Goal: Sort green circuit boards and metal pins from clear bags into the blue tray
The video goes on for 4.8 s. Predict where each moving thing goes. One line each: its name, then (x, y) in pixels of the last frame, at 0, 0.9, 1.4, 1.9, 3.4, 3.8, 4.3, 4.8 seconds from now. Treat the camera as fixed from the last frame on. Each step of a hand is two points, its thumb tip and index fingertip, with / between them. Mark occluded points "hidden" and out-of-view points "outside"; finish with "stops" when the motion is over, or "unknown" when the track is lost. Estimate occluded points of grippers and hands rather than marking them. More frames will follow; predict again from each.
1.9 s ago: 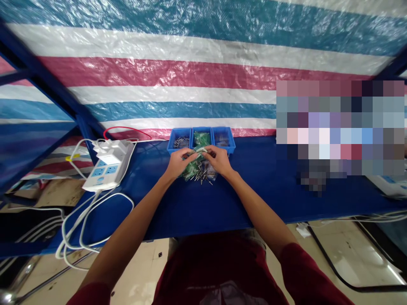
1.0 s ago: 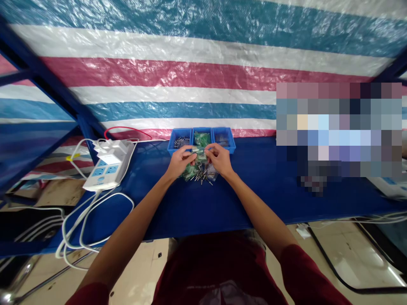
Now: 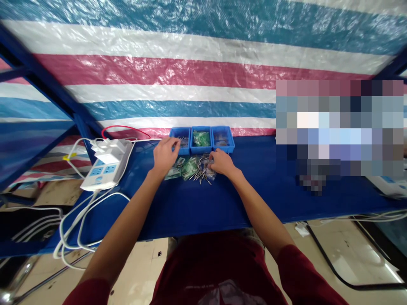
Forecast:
clear bag with green circuit board: hidden (189, 120) (196, 133) stops
left hand: (178, 143)/(181, 142) (189, 113)/(188, 111) (182, 145)/(187, 141) (181, 124)/(180, 121) (195, 152)/(191, 149) (195, 155)/(192, 154) (194, 152)/(193, 153) (188, 147)/(187, 152)
right hand: (210, 164)/(210, 160) (208, 164)/(209, 161) (207, 164)/(209, 162) (206, 158)/(208, 156) (202, 155)/(196, 152) (199, 153)/(197, 149) (200, 153)/(197, 155) (203, 147)/(204, 150)

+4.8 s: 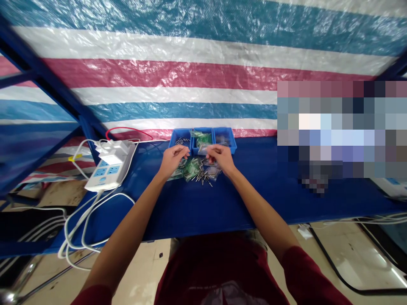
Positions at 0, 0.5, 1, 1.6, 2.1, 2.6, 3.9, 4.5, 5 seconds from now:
clear bag with brownish part: (204, 150) (220, 142) (223, 141) (223, 141) (223, 141) (223, 141) hidden hidden hidden
clear bag with green circuit board: hidden hidden hidden hidden hidden hidden (199, 156) (201, 154) (201, 148)
left hand: (190, 148)/(189, 153) (193, 152)/(192, 155) (194, 185)/(192, 161) (199, 173)/(198, 158) (199, 171)/(196, 155) (185, 176)/(186, 170) (200, 151)/(195, 151) (198, 151)/(193, 149) (182, 142)/(186, 152)
right hand: (205, 148)/(207, 151) (213, 146)/(210, 146) (203, 187)/(203, 163) (201, 176)/(203, 161) (202, 174)/(203, 159) (205, 171)/(205, 162) (204, 155)/(199, 151) (208, 151)/(200, 148) (200, 151)/(208, 157)

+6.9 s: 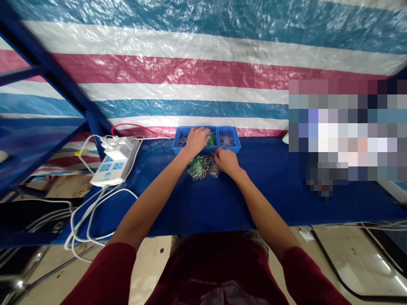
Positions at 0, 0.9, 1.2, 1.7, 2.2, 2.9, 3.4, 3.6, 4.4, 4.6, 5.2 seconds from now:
metal pin: (181, 169) (181, 169) (181, 169) (181, 169) (181, 169) (181, 169) (181, 169) (181, 169) (181, 169) (181, 169) (204, 152)
left hand: (209, 136)/(211, 133) (200, 156)/(200, 158) (197, 154)/(195, 159) (199, 154)/(198, 156) (197, 151)/(197, 156) (198, 153)/(196, 155) (198, 151)/(199, 151) (200, 152)/(198, 149) (181, 166)/(178, 164) (175, 171)/(174, 174) (201, 150)/(201, 155)
right hand: (217, 155)/(216, 155) (209, 160)/(207, 161) (205, 154)/(205, 156) (204, 151)/(204, 153) (205, 151)/(203, 154) (203, 151)/(204, 156) (208, 147)/(206, 155) (204, 152)/(202, 153) (206, 149)/(206, 158) (206, 150)/(206, 158) (207, 150)/(206, 154)

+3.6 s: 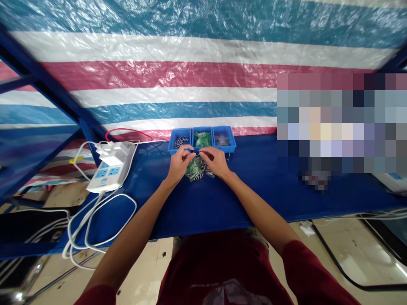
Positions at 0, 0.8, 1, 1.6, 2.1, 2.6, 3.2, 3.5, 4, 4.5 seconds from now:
clear bag with green circuit board: hidden (185, 162) (185, 162) hidden hidden (187, 161) (197, 149) (202, 148) stops
metal pin: hidden (178, 171) (178, 172) (200, 153) (198, 149) hidden hidden hidden hidden hidden
left hand: (195, 154)/(194, 151) (178, 168)/(175, 167) (172, 173)/(171, 177) (196, 152)/(197, 156) (194, 148)/(195, 148) (189, 157)/(185, 156) (191, 148)/(193, 149) (203, 152)/(199, 149) (199, 151)/(195, 150) (201, 152)/(196, 155)
right hand: (199, 153)/(198, 155) (202, 150)/(203, 159) (202, 151)/(202, 159) (203, 151)/(202, 155) (200, 151)/(203, 159) (204, 150)/(204, 159) (201, 151)/(201, 149) (202, 150)/(209, 157) (205, 152)/(199, 143) (205, 149)/(206, 157)

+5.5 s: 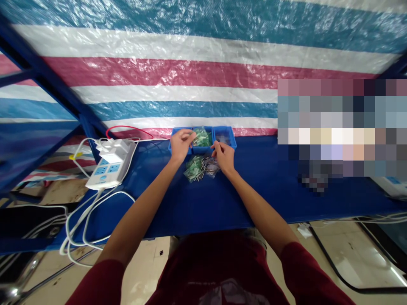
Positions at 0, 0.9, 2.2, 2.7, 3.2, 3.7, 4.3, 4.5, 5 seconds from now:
metal pin: hidden hidden (201, 153) (201, 153) (195, 153) (198, 155) (200, 154) (175, 136) hidden
left hand: (196, 134)/(194, 135) (205, 143)/(206, 145) (198, 153)/(198, 153) (199, 154)/(197, 151) (193, 147)/(189, 151) (198, 153)/(193, 150) (198, 152)/(196, 160) (176, 135)/(179, 139) (195, 160)/(193, 162)
right hand: (215, 141)/(210, 150) (211, 155)/(209, 155) (205, 152)/(202, 154) (203, 151)/(201, 157) (207, 147)/(208, 161) (199, 155)/(198, 157) (203, 150)/(204, 161) (207, 147)/(205, 159) (203, 164)/(204, 163)

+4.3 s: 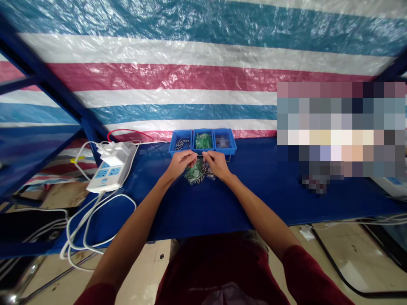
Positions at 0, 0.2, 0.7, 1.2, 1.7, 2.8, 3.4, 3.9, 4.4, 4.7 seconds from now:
metal pin: (200, 156) (176, 139) hidden hidden hidden hidden hidden hidden hidden hidden
left hand: (198, 155)/(196, 162) (177, 138)/(180, 142) (196, 162)/(194, 164) (197, 178)/(196, 166) (202, 163)/(199, 159) (196, 152)/(195, 154) (196, 154)/(198, 157) (193, 152)/(195, 152) (186, 144)/(189, 140) (193, 150)/(195, 149)
right hand: (203, 152)/(205, 164) (207, 149)/(205, 161) (204, 166)/(204, 165) (203, 165)/(205, 165) (206, 151)/(207, 155) (202, 151)/(204, 163) (206, 149)/(206, 160) (201, 153)/(202, 161) (200, 167)/(202, 164) (202, 171)/(203, 169)

